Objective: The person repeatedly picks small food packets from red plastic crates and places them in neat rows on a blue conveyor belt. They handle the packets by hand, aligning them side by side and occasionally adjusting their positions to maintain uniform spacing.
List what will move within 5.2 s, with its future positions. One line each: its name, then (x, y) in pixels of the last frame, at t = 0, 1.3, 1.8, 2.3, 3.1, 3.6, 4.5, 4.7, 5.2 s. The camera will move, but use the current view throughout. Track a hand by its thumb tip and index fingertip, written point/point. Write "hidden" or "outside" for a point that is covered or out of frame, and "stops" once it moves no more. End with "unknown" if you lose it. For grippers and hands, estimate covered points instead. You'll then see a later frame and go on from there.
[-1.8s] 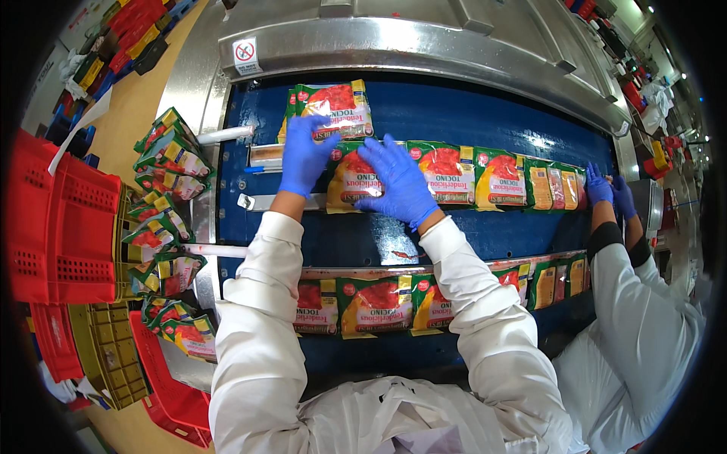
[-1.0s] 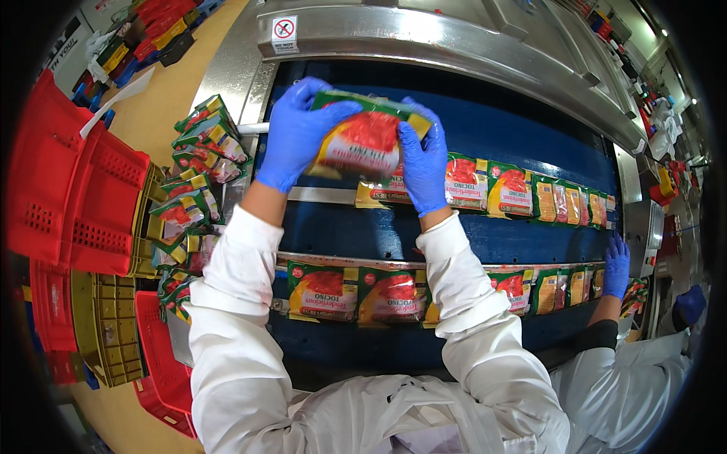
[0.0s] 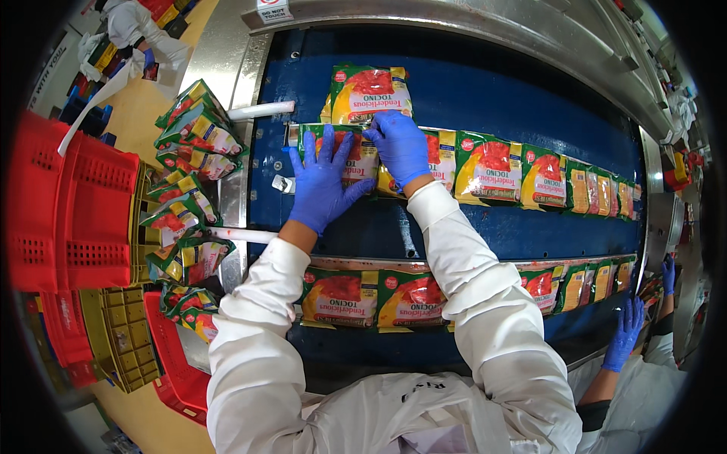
green and red tocino packet: (369, 95) (218, 122) (180, 243) (185, 276) (204, 379) (234, 372) (234, 368) (230, 375) (244, 363)
left hand: (368, 181)/(349, 133) (121, 87)/(130, 94) (90, 249)/(92, 239) (97, 277)/(103, 261) (174, 368)/(174, 377) (229, 361)/(214, 362) (244, 376)/(225, 354) (242, 383)/(225, 373) (230, 359)/(223, 348)
right hand: (369, 132)/(377, 127) (424, 106)/(432, 98) (421, 123)/(421, 109) (413, 141)/(409, 126) (373, 252)/(362, 253) (233, 360)/(226, 344) (240, 370)/(242, 354) (211, 365)/(209, 348) (254, 363)/(253, 354)

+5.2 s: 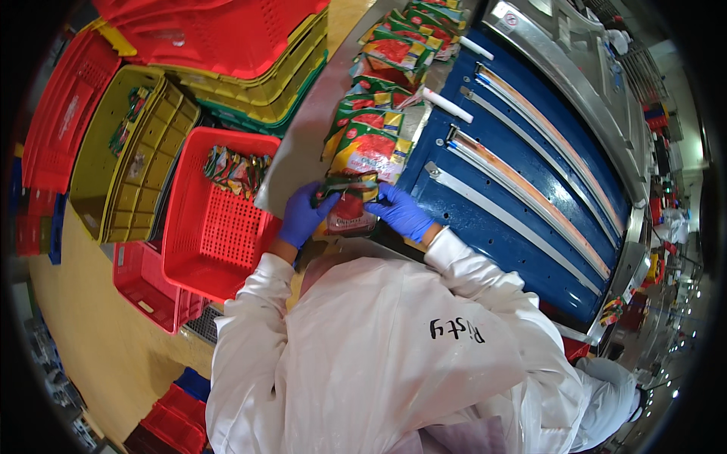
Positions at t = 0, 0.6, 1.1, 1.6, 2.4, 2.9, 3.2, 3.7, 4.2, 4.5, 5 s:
green and red tocino packet: (350, 207) (497, 140) (493, 130) (503, 124) (503, 124) (503, 124) (503, 124) (503, 124) (503, 124) (503, 124) (505, 135)
green and red tocino packet: hidden hidden (374, 153) (379, 165) (526, 137) (546, 160) (538, 157) (512, 178) (475, 168) stops
green and red tocino packet: hidden hidden hidden hidden (514, 118) (541, 128) (535, 133) stops
green and red tocino packet: hidden hidden hidden hidden (543, 136) (562, 158) stops
green and red tocino packet: hidden hidden hidden hidden (544, 115) (571, 147) stops
left hand: (337, 197)/(323, 188) (494, 118)/(484, 113) (346, 98)/(302, 81) (365, 129)/(355, 123) (495, 91)/(486, 94) (533, 129)/(524, 109) (523, 152)/(517, 140) (499, 160)/(491, 153) (452, 144)/(446, 137) (454, 138)/(450, 127) (505, 127)/(501, 124)
right hand: (366, 207)/(366, 199) (516, 145)/(523, 135) (507, 149)/(522, 142) (455, 139)/(460, 119) (558, 135)/(561, 130) (545, 167)/(551, 163) (539, 165)/(556, 166) (519, 179)/(515, 175) (485, 165)/(497, 154) (455, 195)/(475, 158) (514, 176)/(518, 163)

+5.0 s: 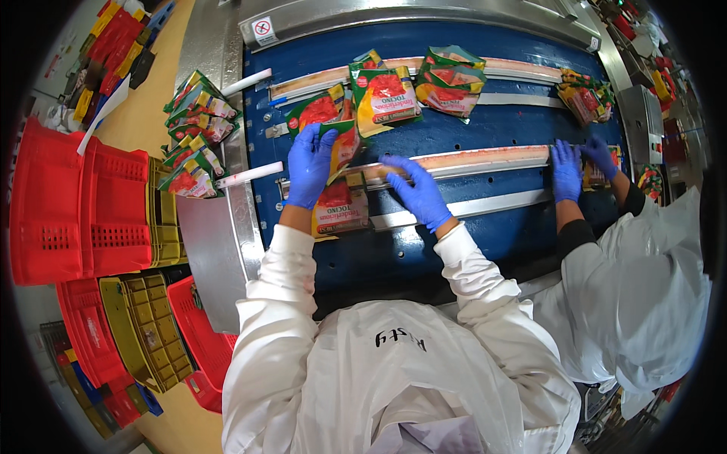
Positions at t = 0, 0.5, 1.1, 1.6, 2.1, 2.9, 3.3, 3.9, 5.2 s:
green and red tocino packet: (336, 148) (399, 227) (401, 209) (398, 199) stops
green and red tocino packet: (318, 115) (318, 115) (318, 115) (318, 115) (434, 169) (460, 190) (453, 187) (460, 184) (450, 191)
green and red tocino packet: (385, 98) (385, 98) (385, 98) (385, 98) (385, 98) (385, 98) (380, 100) (395, 99) (495, 186)
left hand: (335, 135)/(331, 133) (388, 220)/(387, 212) (371, 195)/(360, 189) (313, 135)/(293, 132) (430, 166)/(421, 154) (429, 175)/(421, 169) (361, 99)/(343, 92) (389, 86)/(382, 80) (474, 167)/(467, 164)
right hand: (386, 179)/(384, 155) (417, 210)/(414, 193) (430, 187)/(433, 186) (399, 229)/(400, 176) (461, 159)/(462, 136) (450, 212)/(460, 162) (451, 208)/(454, 167) (481, 205)/(483, 182) (493, 212)/(499, 162)

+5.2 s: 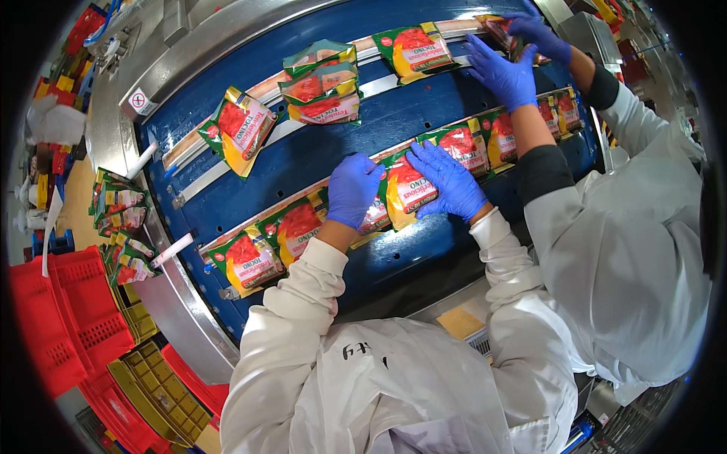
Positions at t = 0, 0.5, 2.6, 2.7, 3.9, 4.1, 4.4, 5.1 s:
green and red tocino packet: (239, 131) (244, 127) (192, 162) stops
green and red tocino packet: (323, 99) (323, 99) (282, 140) (277, 148) (241, 123) stops
green and red tocino packet: (319, 65) (319, 65) (319, 65) (319, 65) (327, 80) (327, 79) (329, 103) (312, 90)
left hand: (382, 171)/(373, 170) (235, 130)/(223, 131) (248, 130)/(244, 131) (237, 139)/(233, 140) (303, 98)/(287, 63) (310, 97)/(300, 72) (297, 98)/(292, 98) (252, 92)/(244, 82)
right hand: (420, 213)/(411, 155) (411, 202)/(404, 146) (321, 99)/(322, 98) (305, 105)/(306, 105) (349, 66)/(354, 57) (364, 62)/(362, 57) (357, 67)/(359, 66) (323, 119)/(308, 68)

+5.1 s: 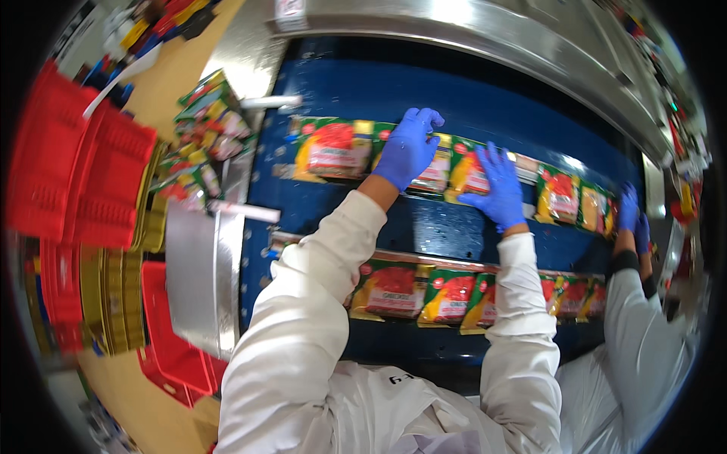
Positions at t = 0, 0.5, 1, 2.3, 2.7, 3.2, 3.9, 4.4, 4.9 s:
green and red tocino packet: (185, 185) (180, 182) (512, 180) (522, 187) (513, 210) (513, 210) hidden hidden hidden
bunch of green and red tocino packets: hidden hidden hidden hidden hidden (164, 308) (189, 287) (207, 274) (205, 340)
left hand: (429, 134)/(429, 120) (202, 174)/(194, 178) (499, 209)/(483, 155) (493, 154)/(487, 125) (338, 244)/(322, 213) (198, 353)/(187, 351) (194, 308)/(183, 299) (195, 282)/(187, 275) (196, 341)/(201, 346)
right hand: (460, 199)/(479, 148) (463, 190)/(477, 142) (509, 201)/(518, 172) (498, 203)/(510, 156) (473, 183)/(483, 125) (231, 306)/(222, 269) (204, 298)/(213, 288) (218, 287)/(232, 282) (213, 341)/(221, 342)

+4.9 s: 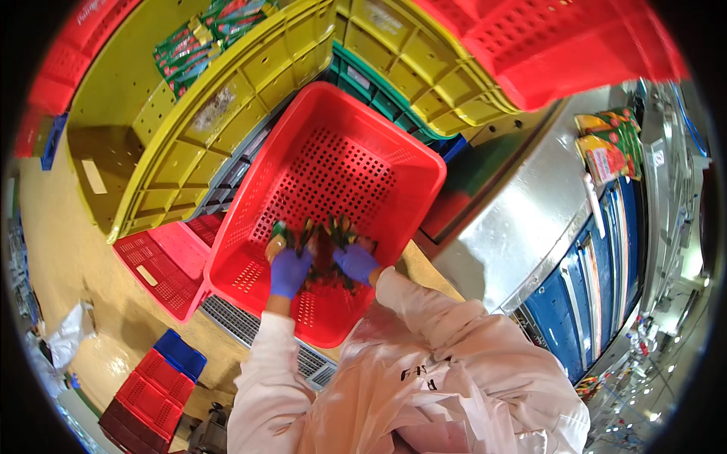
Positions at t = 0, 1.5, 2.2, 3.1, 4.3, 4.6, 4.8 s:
bunch of green and red tocino packets: (320, 250) (629, 236) stops
green and red tocino packet: hidden (603, 264) (563, 272) (580, 266) (577, 266) (577, 266) hidden
green and red tocino packet: hidden hidden (611, 267) (611, 267) (608, 257) (614, 276) (607, 302)
left hand: (310, 248)/(303, 255) (601, 266)/(603, 252) (574, 252)/(571, 248) (583, 279)/(591, 270) (604, 259)/(622, 244) (608, 263)/(618, 242) (602, 282)/(603, 276)
right hand: (337, 256)/(342, 261) (605, 277)/(611, 275) (581, 274)/(580, 273) (601, 273)/(604, 271) (609, 248)/(605, 245) (612, 280)/(611, 279) (612, 302)/(610, 299)

